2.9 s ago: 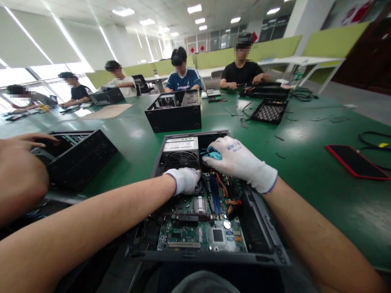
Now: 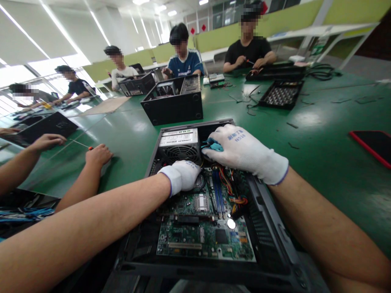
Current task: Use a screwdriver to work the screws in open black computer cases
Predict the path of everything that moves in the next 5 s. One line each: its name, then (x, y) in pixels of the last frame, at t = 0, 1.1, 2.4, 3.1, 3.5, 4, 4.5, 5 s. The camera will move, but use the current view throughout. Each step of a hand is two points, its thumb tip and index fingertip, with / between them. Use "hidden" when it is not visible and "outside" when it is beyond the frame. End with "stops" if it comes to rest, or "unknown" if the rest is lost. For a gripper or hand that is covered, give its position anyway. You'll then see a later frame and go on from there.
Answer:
black computer case with green motherboard: (205, 203) (205, 203) (209, 202) (171, 182) (130, 167) (84, 153) stops
CPU cooler with turquoise fan: (214, 149) (216, 148) (52, 152) stops
left hand: (197, 183)/(197, 176) (196, 186)/(198, 175) (208, 179)/(205, 171) (119, 229)/(138, 214) (139, 185)/(144, 182) (160, 192)/(165, 194) unknown
right hand: (204, 151)/(211, 144) (204, 150)/(211, 141) (242, 158)/(248, 134) (201, 174)/(210, 147) (127, 152)/(140, 134) (164, 129)/(169, 113) (171, 109)/(175, 96) (174, 105)/(176, 98)

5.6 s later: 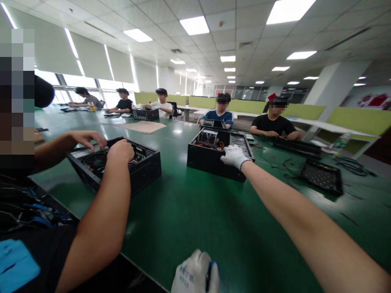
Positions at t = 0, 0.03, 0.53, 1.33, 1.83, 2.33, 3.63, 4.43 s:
large black computer case with blue motherboard: (219, 153) (219, 153) (241, 183) outside outside outside outside outside
CPU cooler with black fan and white label: hidden hidden hidden (279, 258) (279, 258) (279, 258) (267, 211) (269, 212)
left hand: (201, 235)/(199, 224) (206, 243)/(203, 231) (212, 265)/(211, 260) outside outside outside outside outside
right hand: (221, 156)/(225, 152) (222, 157)/(226, 153) (245, 197)/(253, 192) outside unknown

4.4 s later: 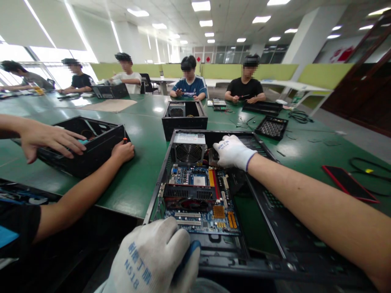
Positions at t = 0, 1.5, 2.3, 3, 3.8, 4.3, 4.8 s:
left hand: (193, 242)/(182, 251) (199, 185)/(202, 178) (200, 185)/(200, 178) (200, 185)/(201, 178) (199, 186)/(200, 176) (202, 188)/(201, 177) (206, 184)/(204, 171)
right hand: (215, 161)/(218, 152) (245, 154)/(240, 150) (245, 159)/(238, 151) (245, 160)/(237, 153) (245, 160)/(239, 152) (245, 160)/(237, 151) (249, 155)/(243, 147)

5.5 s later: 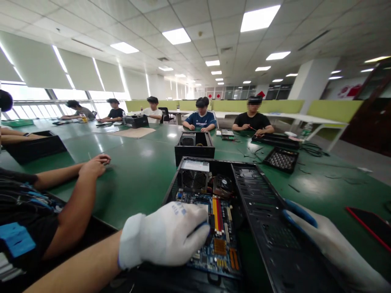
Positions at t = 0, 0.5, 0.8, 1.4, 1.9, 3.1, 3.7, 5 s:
large black computer case with blue motherboard: (226, 224) (147, 203) (121, 186) (115, 163) stops
black computer case with dark motherboard: (195, 146) (195, 146) (195, 146) (187, 147) (189, 150) (219, 213) (224, 222) (226, 225)
round CPU cooler with yellow label: hidden hidden hidden hidden hidden (201, 205) (201, 205) (213, 199)
left hand: (210, 229)/(205, 237) (104, 162)/(112, 165) (172, 242)/(181, 234) (175, 226)/(179, 225) (175, 224)/(177, 226) (198, 231)/(195, 233) (206, 255)/(199, 259) (206, 254)/(199, 258)
right hand: (282, 210)/(272, 199) (194, 184)/(192, 181) (161, 172)/(168, 170) (180, 162)/(186, 152) (190, 154)/(196, 148) (236, 265)/(250, 266) (247, 292)/(251, 283) (222, 214)/(220, 211)

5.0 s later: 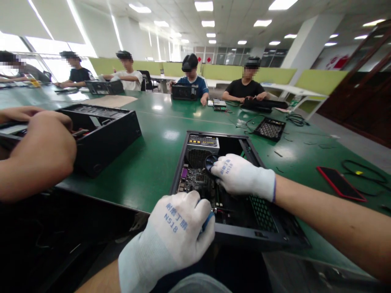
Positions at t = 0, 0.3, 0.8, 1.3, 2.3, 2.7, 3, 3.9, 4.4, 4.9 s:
black computer case with dark motherboard: (229, 189) (229, 190) (230, 190) (235, 189) (222, 197) stops
round CPU cooler with yellow label: (213, 166) (229, 159) (229, 155) (239, 154) (241, 158) stops
left hand: (210, 216)/(203, 220) (209, 216)/(204, 219) (209, 214)/(203, 219) (213, 197)/(211, 191) (202, 183)/(204, 174) stops
right hand: (219, 180)/(217, 177) (233, 169)/(232, 167) (224, 154)/(228, 153) (231, 150)/(231, 153) (230, 157)/(230, 152) stops

